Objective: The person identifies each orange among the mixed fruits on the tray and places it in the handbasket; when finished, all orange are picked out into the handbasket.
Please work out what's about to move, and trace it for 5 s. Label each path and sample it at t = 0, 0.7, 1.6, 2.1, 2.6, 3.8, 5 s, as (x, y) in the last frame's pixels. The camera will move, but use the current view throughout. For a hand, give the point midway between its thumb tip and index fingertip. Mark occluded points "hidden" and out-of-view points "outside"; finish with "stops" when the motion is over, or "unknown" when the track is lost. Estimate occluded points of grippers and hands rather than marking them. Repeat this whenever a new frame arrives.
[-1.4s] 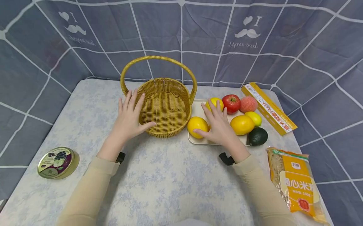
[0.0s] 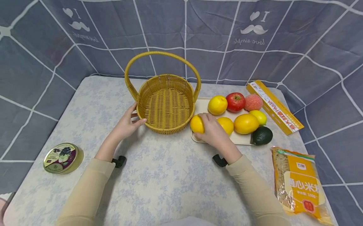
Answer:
orange: (197, 124) (197, 124) (197, 114) (170, 107) (155, 106) (153, 109) (153, 108)
right hand: (195, 124) (195, 125) (197, 111) (168, 104) (154, 104) (155, 106) (217, 116)

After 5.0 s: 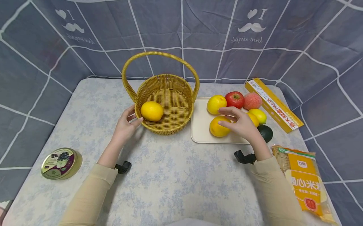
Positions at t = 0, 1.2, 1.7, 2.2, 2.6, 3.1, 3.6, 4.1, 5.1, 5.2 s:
orange: (220, 127) (219, 127) (218, 127) (211, 122) (187, 117) (164, 118) (161, 119) (155, 118) stops
right hand: (217, 116) (217, 127) (216, 127) (211, 120) (188, 115) (162, 114) (157, 118) (153, 117) (153, 115) (154, 114)

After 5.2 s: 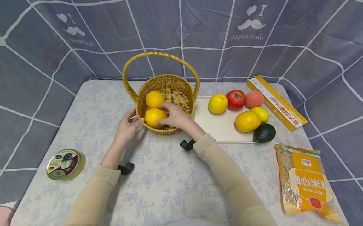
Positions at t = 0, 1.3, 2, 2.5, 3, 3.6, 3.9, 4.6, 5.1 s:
orange: (248, 121) (248, 121) (247, 122) (246, 122) (243, 123) (217, 116) (200, 113) (175, 105) (172, 104)
right hand: (155, 114) (240, 118) (244, 119) (244, 121) (242, 122) (218, 115) (201, 111) (175, 103) (171, 101)

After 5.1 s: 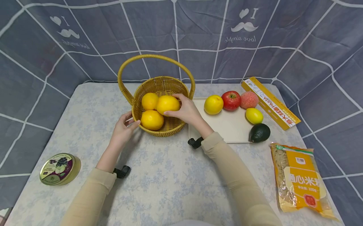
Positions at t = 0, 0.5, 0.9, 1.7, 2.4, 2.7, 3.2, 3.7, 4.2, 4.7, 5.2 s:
right hand: (167, 103) (167, 102) (168, 101) (166, 102) (185, 102) (206, 101) (219, 102) (216, 103) (212, 104) stops

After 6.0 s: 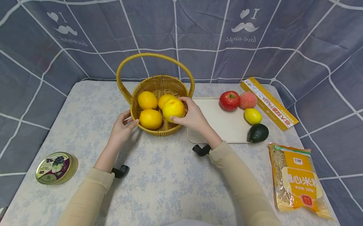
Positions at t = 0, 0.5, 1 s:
round yellow fruit: (174, 110) (169, 117) (169, 115)
right hand: (173, 108) (167, 116) (167, 114)

